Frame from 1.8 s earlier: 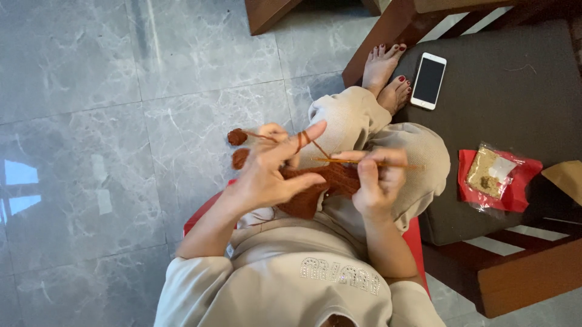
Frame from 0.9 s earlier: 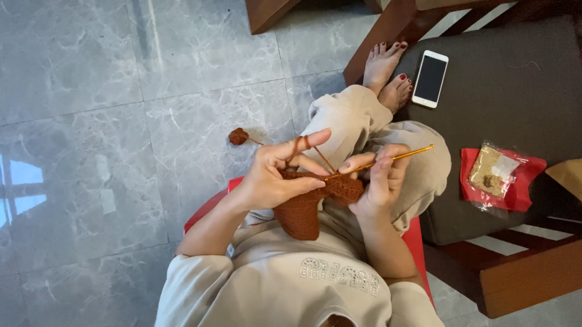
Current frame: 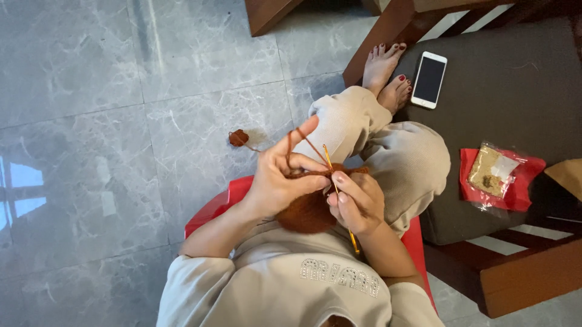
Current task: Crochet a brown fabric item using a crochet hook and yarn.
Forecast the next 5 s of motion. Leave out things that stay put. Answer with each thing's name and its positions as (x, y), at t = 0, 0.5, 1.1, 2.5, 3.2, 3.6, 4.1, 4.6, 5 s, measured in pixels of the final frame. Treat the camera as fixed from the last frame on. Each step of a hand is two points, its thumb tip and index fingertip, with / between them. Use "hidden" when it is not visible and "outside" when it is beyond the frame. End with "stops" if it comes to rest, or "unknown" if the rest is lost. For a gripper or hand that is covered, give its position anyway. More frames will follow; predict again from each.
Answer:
gold crochet hook: (341, 200) (383, 201) (355, 183) (344, 187) (382, 183) (389, 190) (374, 171) (349, 191) (363, 181)
brown crocheted fabric piece: (311, 205) (297, 204) (302, 205) (301, 198) (307, 199) (302, 198) (306, 205) (305, 186) (307, 196)
left hand: (328, 181)/(316, 122) (322, 186)/(326, 129) (332, 185)/(335, 141) (330, 176)/(283, 109) (328, 192)/(311, 104) (324, 183)/(312, 103) (325, 188)/(321, 118) (330, 183)/(304, 119) (333, 188)/(312, 108)
right hand: (330, 200)/(338, 199) (387, 207)/(385, 199) (357, 182)/(361, 180) (335, 188)/(336, 191) (392, 184)/(390, 188) (389, 188)/(388, 193) (380, 168)/(383, 168) (327, 184)/(337, 188) (363, 186)/(362, 184)

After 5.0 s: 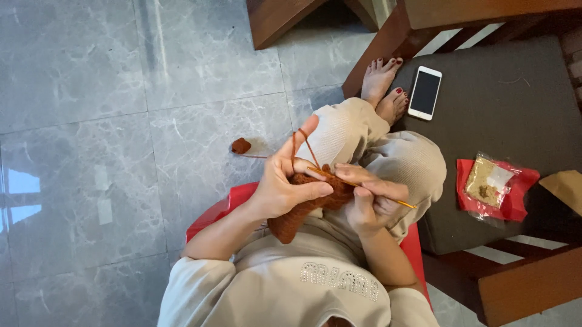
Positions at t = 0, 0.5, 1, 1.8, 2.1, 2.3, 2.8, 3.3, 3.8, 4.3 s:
gold crochet hook: (362, 187) (386, 200) (384, 176) (358, 188) (376, 184) (369, 168) (364, 181) (360, 182) (376, 175) (381, 170)
brown crocheted fabric piece: (307, 202) (297, 201) (298, 215) (305, 212) (318, 209) (315, 207) (311, 209) (310, 211) (305, 211) (300, 213)
left hand: (332, 193)/(313, 117) (324, 192)/(317, 125) (318, 210)/(337, 156) (332, 189)/(319, 128) (338, 191)/(329, 131) (337, 194)/(331, 132) (336, 189)/(321, 130) (333, 184)/(310, 127) (330, 182)/(303, 120) (331, 192)/(321, 130)
right hand: (362, 192)/(360, 190) (381, 204)/(384, 200) (377, 176)/(383, 174) (353, 193)/(356, 207) (375, 184)/(370, 180) (378, 168)/(374, 168) (366, 181)/(367, 176) (358, 185)/(360, 181) (376, 176)/(370, 174) (393, 169)/(382, 168)

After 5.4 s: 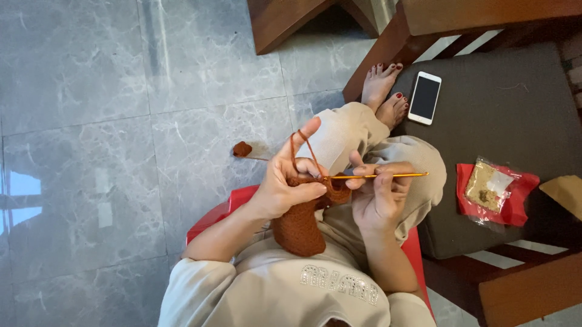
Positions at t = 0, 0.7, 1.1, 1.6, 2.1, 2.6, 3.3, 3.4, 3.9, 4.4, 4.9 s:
gold crochet hook: (375, 176) (379, 176) (359, 177) (346, 202) (373, 168) (380, 173) (387, 186) (389, 187) (367, 226) (345, 198) (372, 220)
left hand: (328, 192)/(312, 124) (316, 197)/(333, 139) (336, 189)/(311, 127) (331, 197)/(321, 133) (336, 192)/(333, 139) (328, 190)/(331, 156) (327, 191)/(334, 159) (329, 192)/(334, 159) (331, 179)/(334, 159) (334, 198)/(336, 149) (327, 193)/(331, 156)
right hand: (386, 175)/(384, 173) (386, 173)/(385, 173) (367, 177)/(364, 176) (336, 204)/(338, 204) (388, 161)/(381, 162) (394, 169)/(388, 171) (400, 185)/(394, 187) (399, 187)/(393, 189) (358, 211)/(350, 191) (344, 211)/(352, 212) (364, 222)/(357, 210)

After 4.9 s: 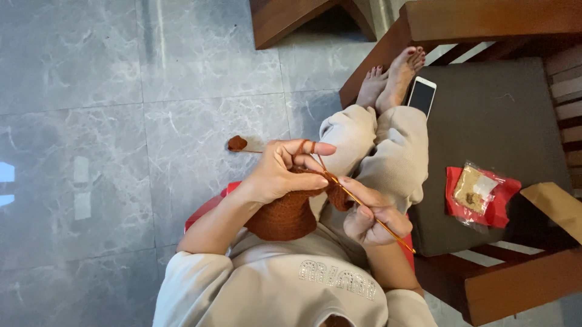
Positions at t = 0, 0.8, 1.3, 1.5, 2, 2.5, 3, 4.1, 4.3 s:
gold crochet hook: (371, 213) (378, 168) (365, 172) (360, 177) (363, 153) (337, 138) (354, 135) (369, 158) (370, 153)
brown crocheted fabric piece: (291, 209) (295, 205) (301, 201) (303, 204) (303, 190) (285, 179) (294, 179) (289, 181) (285, 187)
left hand: (326, 186)/(331, 149) (323, 179)/(332, 161) (332, 181)/(332, 152) (339, 181)/(340, 153) (308, 186)/(319, 177) (317, 156)/(283, 97) (311, 150)/(289, 100) (315, 167)/(299, 104) (312, 169)/(309, 117)
right hand: (364, 214)/(356, 203) (382, 163)/(392, 160) (367, 170)/(374, 169) (359, 174)/(362, 176) (342, 155)/(345, 154) (327, 131)/(326, 135) (351, 129)/(349, 134) (354, 154)/(351, 159) (357, 151)/(354, 155)

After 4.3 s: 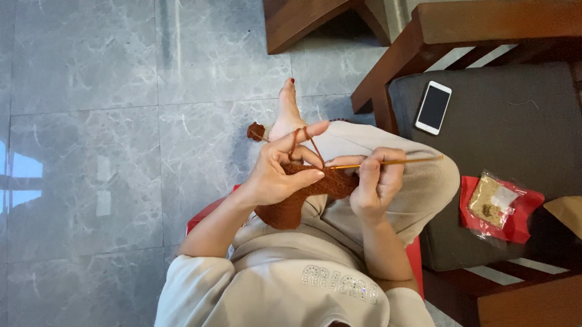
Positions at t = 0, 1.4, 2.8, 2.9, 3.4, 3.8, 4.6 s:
gold crochet hook: (384, 163) (352, 173) (390, 192) (383, 205) (396, 189) (383, 162) (434, 206)
brown crocheted fabric piece: (296, 193) (307, 190) (307, 203) (307, 207) (295, 204) (301, 204) (365, 226)
left hand: (324, 177)/(323, 125) (328, 166)/(315, 123) (335, 187)/(336, 141) (336, 187)/(337, 141) (327, 196)/(337, 152) (335, 188)/(336, 150) (310, 190)/(360, 178)
right hand: (371, 160)/(368, 163) (333, 169)/(342, 165) (375, 195)/(345, 179) (362, 201)/(343, 180) (383, 190)/(377, 192) (382, 163)/(375, 165) (419, 202)/(420, 210)

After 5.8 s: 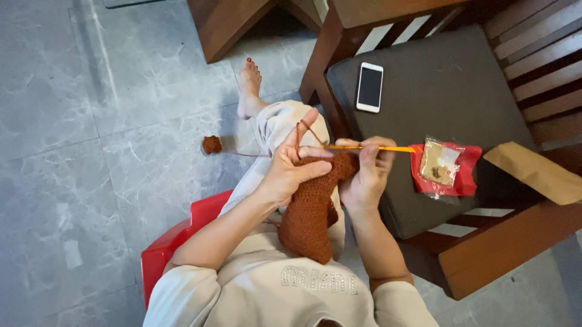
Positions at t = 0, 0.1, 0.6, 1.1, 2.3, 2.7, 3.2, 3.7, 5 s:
gold crochet hook: (369, 148) (370, 147) (384, 157) (390, 192) (393, 183) (376, 180) (359, 188) (400, 187) (366, 185)
brown crocheted fabric piece: (312, 202) (309, 204) (304, 202) (303, 205) (302, 208) (311, 210) (302, 184) (313, 200) (329, 215)
left hand: (331, 168)/(313, 114) (334, 177)/(312, 113) (329, 187)/(315, 117) (326, 180)/(314, 122) (330, 191)/(323, 119) (342, 187)/(325, 124) (352, 175)/(336, 117) (344, 181)/(329, 116) (359, 184)/(348, 127)
right hand: (376, 143)/(369, 145) (374, 142)/(367, 146) (382, 155)/(379, 160) (365, 187)/(354, 197) (391, 181)/(386, 187) (370, 179)/(375, 179) (345, 184)/(353, 190) (392, 185)/(391, 185) (353, 194)/(364, 189)

